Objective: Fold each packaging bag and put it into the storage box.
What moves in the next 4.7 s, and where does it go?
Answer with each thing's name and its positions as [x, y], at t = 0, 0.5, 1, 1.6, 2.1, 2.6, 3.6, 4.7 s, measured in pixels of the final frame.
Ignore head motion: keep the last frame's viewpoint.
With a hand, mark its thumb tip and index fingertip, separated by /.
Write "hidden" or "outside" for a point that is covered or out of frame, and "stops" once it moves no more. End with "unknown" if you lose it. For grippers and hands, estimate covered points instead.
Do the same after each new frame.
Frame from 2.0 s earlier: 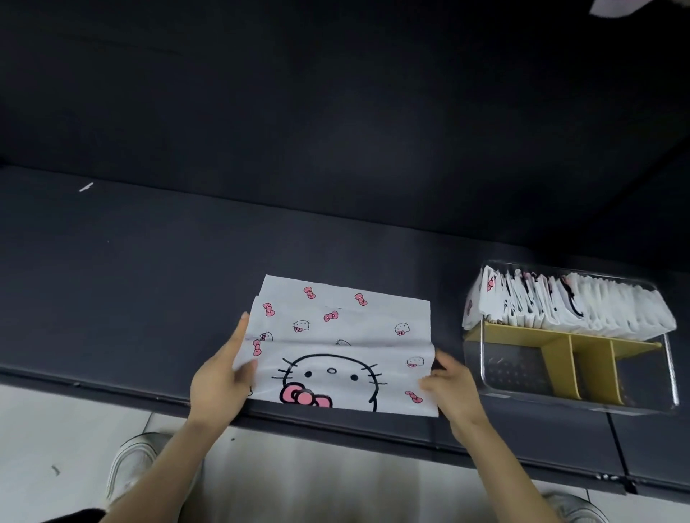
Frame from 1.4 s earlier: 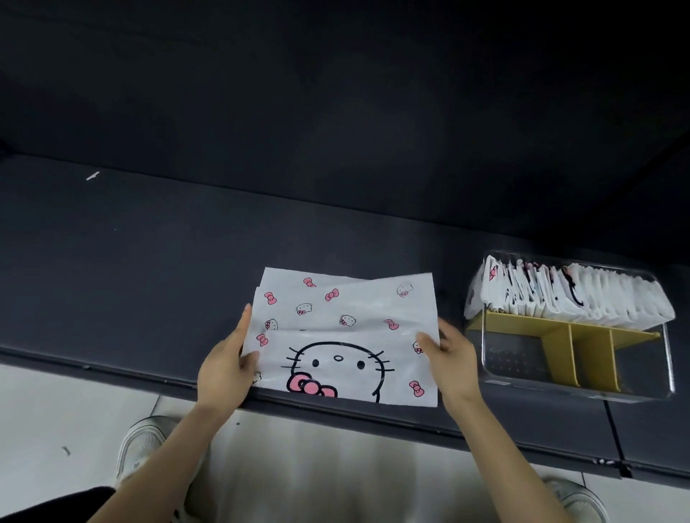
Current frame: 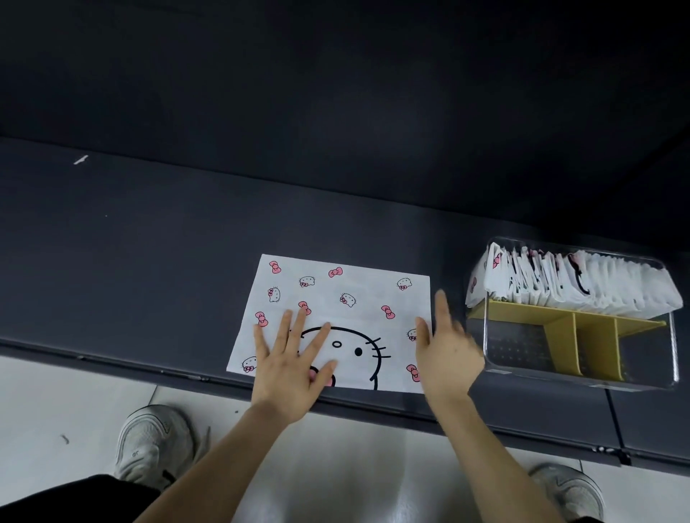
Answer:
white Hello Kitty packaging bag: [339, 324] [339, 324] [347, 341] [362, 353] [356, 346] [359, 349] [358, 351] [369, 383]
left hand: [331, 354]/[322, 327] [339, 364]/[326, 326] [350, 413]/[353, 398] [298, 361]/[287, 389] [292, 342]/[283, 339] [290, 380]/[318, 336] [338, 365]/[334, 330] [337, 409]/[356, 398]
right hand: [426, 317]/[444, 293] [407, 391]/[406, 364] [379, 408]/[389, 419] [411, 358]/[407, 348] [411, 355]/[416, 360] [412, 356]/[423, 365] [412, 373]/[411, 353] [412, 396]/[412, 385]

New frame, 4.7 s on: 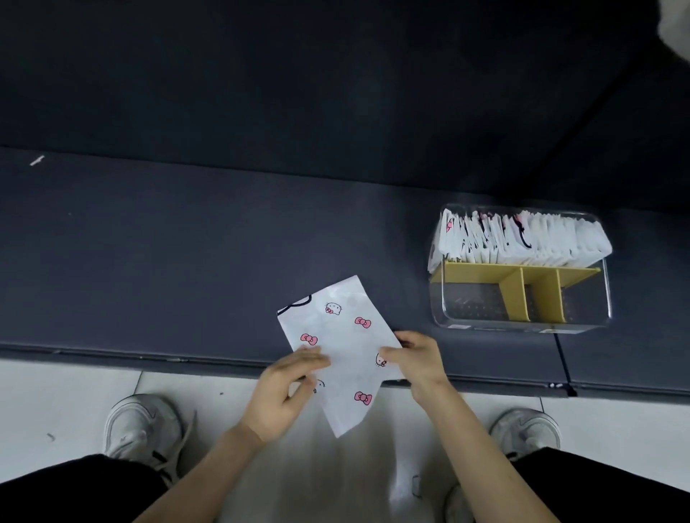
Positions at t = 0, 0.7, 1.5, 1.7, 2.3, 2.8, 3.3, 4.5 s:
white Hello Kitty packaging bag: [341, 348] [348, 330] [343, 333] [343, 334] [348, 337] [349, 337] [345, 343] [350, 342]
left hand: [311, 373]/[330, 363] [314, 335]/[316, 322] [299, 322]/[298, 349] [300, 324]/[292, 341] [337, 332]/[329, 310] [338, 330]/[333, 308] [336, 348]/[339, 337] [326, 334]/[312, 334]
right hand: [382, 357]/[380, 346] [401, 307]/[385, 319] [375, 321]/[397, 341] [374, 318]/[393, 342] [371, 321]/[386, 314] [378, 310]/[382, 302] [379, 350]/[384, 353] [373, 335]/[384, 358]

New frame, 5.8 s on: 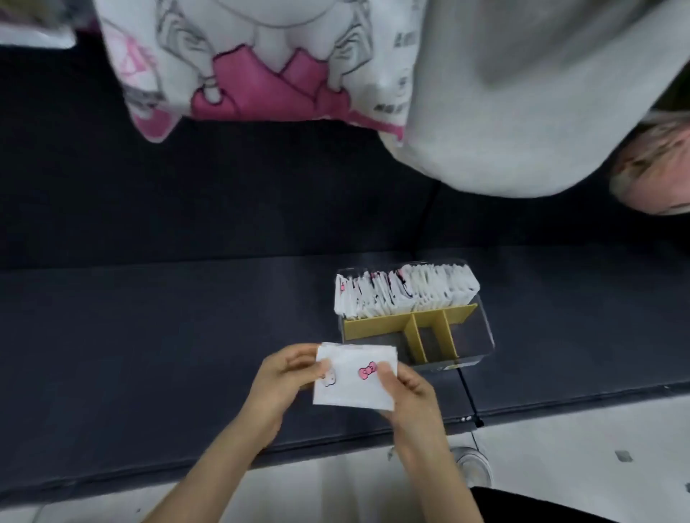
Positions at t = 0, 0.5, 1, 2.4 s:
white Hello Kitty packaging bag: [356, 375] [471, 347] [433, 278] [393, 278]
left hand: [329, 365]/[332, 348] [428, 289]/[421, 264] [395, 303]/[385, 293] [378, 301]/[370, 279]
right hand: [378, 366]/[366, 365] [495, 347]/[484, 340] [451, 276]/[437, 287] [395, 277]/[401, 284]

